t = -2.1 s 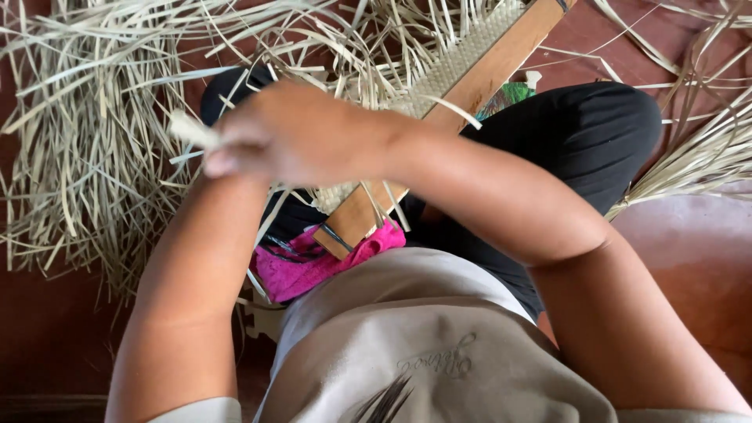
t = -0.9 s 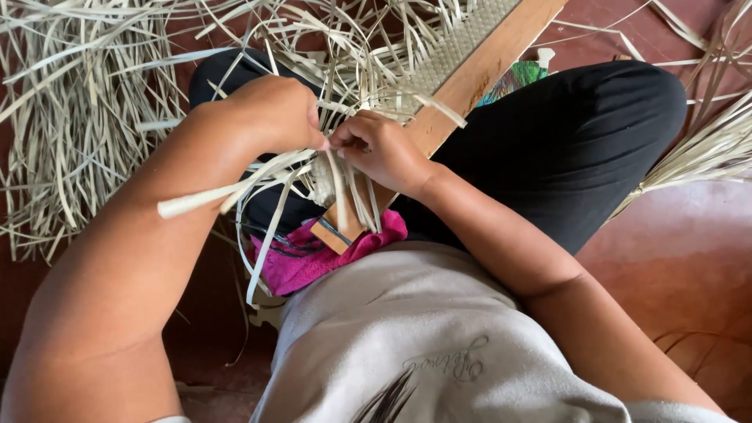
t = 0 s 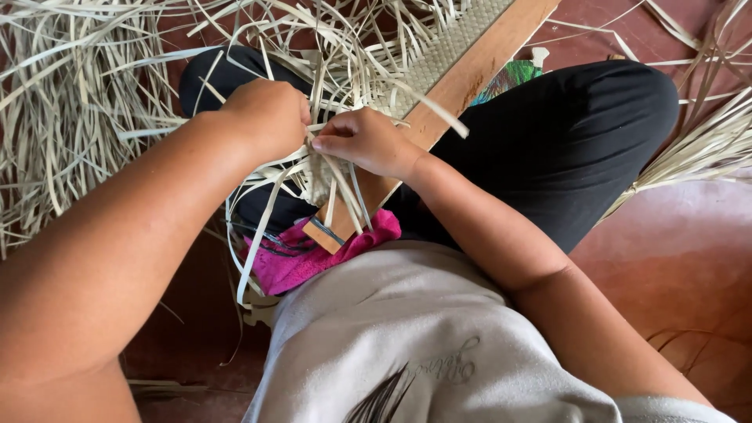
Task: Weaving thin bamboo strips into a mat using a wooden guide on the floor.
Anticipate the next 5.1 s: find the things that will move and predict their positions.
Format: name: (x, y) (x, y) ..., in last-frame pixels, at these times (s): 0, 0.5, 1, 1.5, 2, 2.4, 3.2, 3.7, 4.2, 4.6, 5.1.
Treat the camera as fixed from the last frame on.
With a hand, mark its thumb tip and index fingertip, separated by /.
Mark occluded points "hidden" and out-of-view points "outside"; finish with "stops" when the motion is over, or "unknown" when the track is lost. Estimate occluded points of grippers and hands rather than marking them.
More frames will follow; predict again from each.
woven bamboo mat with loose strip ends: (407, 88) (407, 87) (409, 84) (410, 84) (411, 83) (412, 82) (406, 85) (406, 87) (380, 107) (410, 81) (410, 79)
left hand: (293, 128)/(302, 128) (295, 128)/(293, 135) (303, 127)/(301, 134) (310, 125)/(306, 133) (306, 123)/(299, 130) (317, 135)/(300, 139) (314, 128)/(309, 134) (318, 121)/(310, 129) (315, 127)/(305, 127) (316, 126)/(307, 132) (316, 118)/(313, 119)
right hand: (320, 145)/(325, 148) (321, 143)/(328, 143) (332, 106)/(326, 123) (349, 110)/(331, 113) (325, 114)/(328, 105) (325, 115)/(329, 112) (338, 150)/(327, 148) (338, 147)/(344, 138) (353, 30)/(352, 26) (347, 115)/(337, 102) (339, 114)/(333, 96)

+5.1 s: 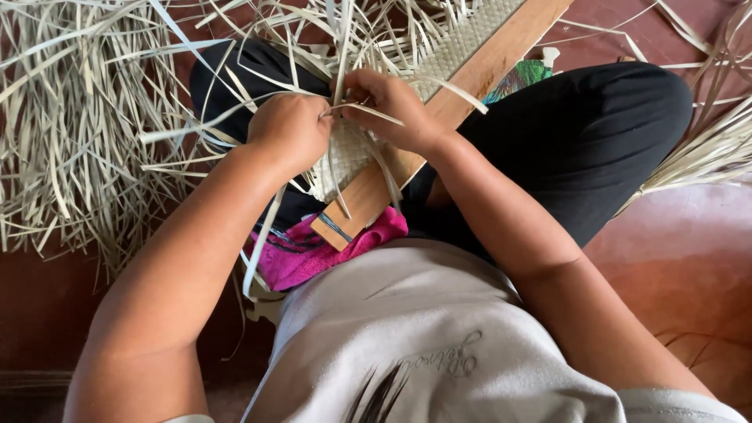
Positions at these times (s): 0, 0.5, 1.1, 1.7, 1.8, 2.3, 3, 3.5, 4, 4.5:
woven bamboo mat with loose strip ends: (418, 82) (413, 91) (431, 71) (430, 77) (428, 76) (412, 89) (436, 57) (420, 79) (431, 69) (425, 76)
left hand: (323, 119)/(320, 120) (327, 122)/(317, 128) (329, 120)/(327, 117) (342, 120)/(326, 124) (340, 119)/(325, 123) (338, 117)/(332, 122) (344, 119)/(323, 120) (345, 120)/(341, 124) (347, 122)/(345, 96) (351, 115)/(333, 120)
right hand: (347, 115)/(341, 97) (339, 147)/(334, 139) (352, 92)/(361, 84) (365, 114)/(358, 98) (361, 112)/(361, 98) (361, 143)/(364, 121) (385, 104)/(387, 102) (382, 140)/(377, 128) (394, 92)/(379, 99) (369, 121)/(366, 117)

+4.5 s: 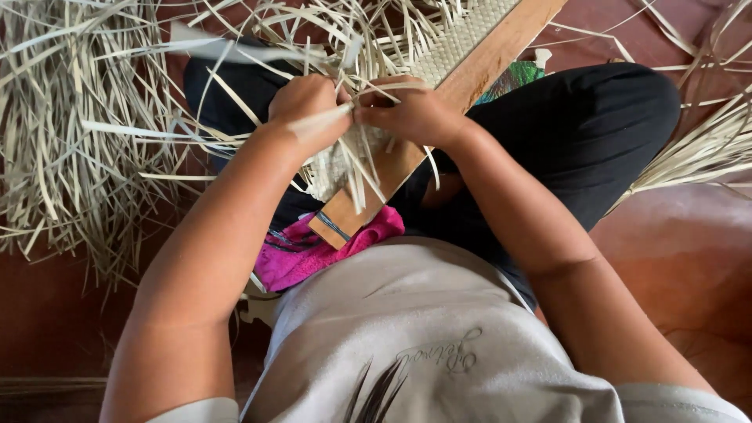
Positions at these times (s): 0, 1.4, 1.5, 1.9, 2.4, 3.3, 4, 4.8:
wooden guide clamp: (455, 94) (455, 94) (455, 94) (455, 110) stops
woven bamboo mat with loose strip ends: (421, 73) (392, 123) (410, 103) (411, 95) (412, 94) (419, 87) (413, 94) (411, 102)
left hand: (347, 112)/(329, 117) (324, 145)/(303, 143) (328, 144)/(311, 143) (336, 151)/(325, 159) (320, 139)/(309, 148) (324, 138)/(322, 141) (312, 133)/(311, 132) (315, 135)/(316, 141)
right hand: (365, 117)/(363, 114) (393, 93)/(373, 66) (459, 40)/(455, 20) (438, 76)/(461, 24) (444, 90)/(444, 56) (367, 135)/(350, 120) (326, 126)/(328, 119) (339, 155)/(327, 148)

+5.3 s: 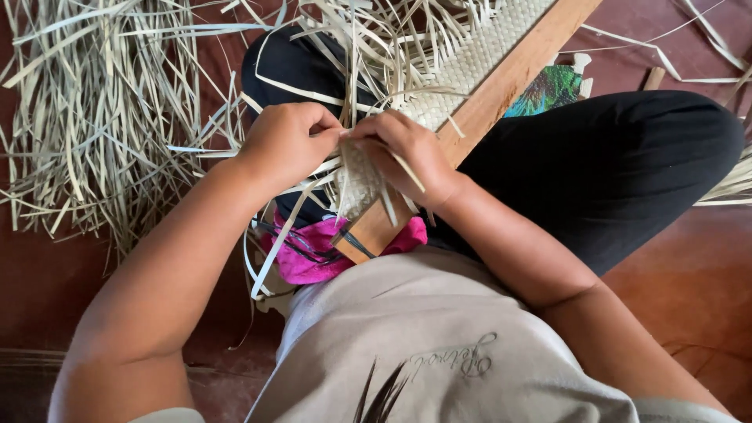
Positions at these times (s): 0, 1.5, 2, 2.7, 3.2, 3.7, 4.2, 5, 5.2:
woven bamboo mat with loose strip ends: (432, 103) (428, 99) (432, 92) (442, 81) (431, 94) (429, 92) (420, 99) stops
left hand: (334, 138)/(334, 136) (343, 131)/(338, 134) (352, 129)/(339, 131) (350, 124)/(337, 129) (356, 124)/(341, 132) (356, 117)/(337, 128) (360, 121)/(347, 112) (357, 116)/(358, 115) (358, 113)/(358, 118)
right hand: (361, 142)/(351, 134) (362, 165)/(355, 157) (370, 127)/(360, 119) (371, 114)/(372, 101) (370, 154)/(361, 152) (377, 134)/(384, 136) (424, 44)/(442, 24) (409, 102)/(418, 76) (433, 151)/(428, 129)

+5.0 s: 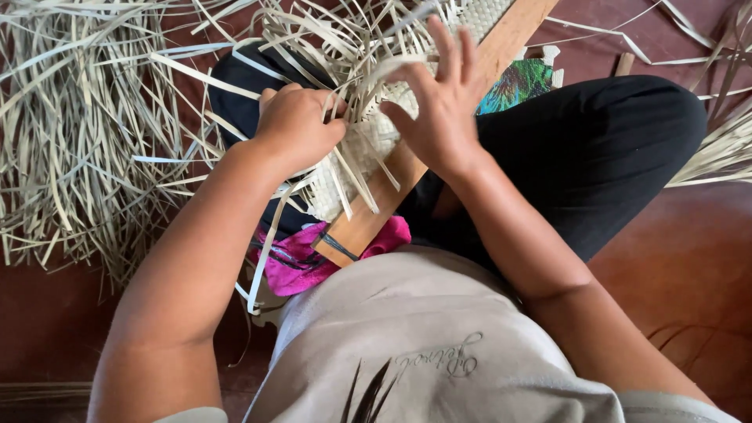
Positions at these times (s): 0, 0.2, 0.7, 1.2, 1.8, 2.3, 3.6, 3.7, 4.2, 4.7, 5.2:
woven bamboo mat with loose strip ends: (399, 103) (401, 102) (415, 87) (407, 98) (381, 139) (379, 138) (393, 119) (395, 119) (380, 121) (427, 63) (428, 73)
left hand: (337, 125)/(339, 124) (338, 122)/(338, 127) (344, 127)/(339, 126) (346, 121)/(337, 133) (341, 123)/(339, 123) (344, 125)/(337, 131) (348, 127)/(345, 121) (348, 127)/(346, 121) (347, 131)/(341, 122) (342, 141)/(343, 124) (349, 135)/(340, 132)
right hand: (387, 108)/(394, 82) (411, 156)/(404, 135) (360, 129)/(365, 106) (361, 159)/(354, 156) (373, 100)/(371, 96) (377, 121)/(382, 96) (397, 102)/(380, 107) (395, 101)/(376, 107) (297, 64)/(280, 55) (361, 115)/(351, 105) (382, 128)/(372, 133)

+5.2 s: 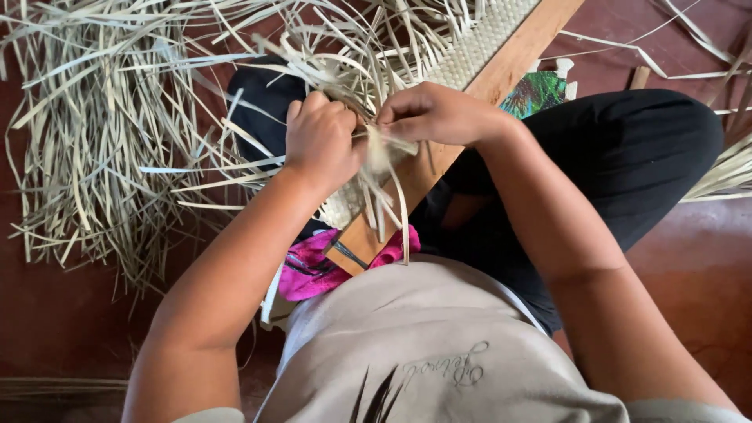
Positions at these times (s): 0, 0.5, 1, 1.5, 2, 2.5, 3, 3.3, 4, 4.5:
woven bamboo mat with loose strip ends: (439, 80) (426, 99) (421, 107) (415, 106) (410, 106) (409, 105) (410, 104) (414, 103) (412, 112) (412, 110)
left hand: (361, 140)/(352, 137) (346, 111)/(348, 113) (314, 122)/(321, 130) (308, 148)/(299, 145) (311, 137)/(309, 135) (300, 133)/(294, 136) (319, 128)/(312, 133) (314, 136)/(309, 131) (321, 132)/(321, 137) (321, 133)/(322, 141)
right hand: (393, 133)/(383, 138) (299, 182)/(304, 192) (277, 174)/(258, 173) (350, 154)/(342, 157) (343, 138)/(345, 145) (334, 141)/(338, 139) (334, 138)/(335, 127) (328, 125)/(329, 113) (345, 158)/(338, 158) (346, 158)/(346, 155)

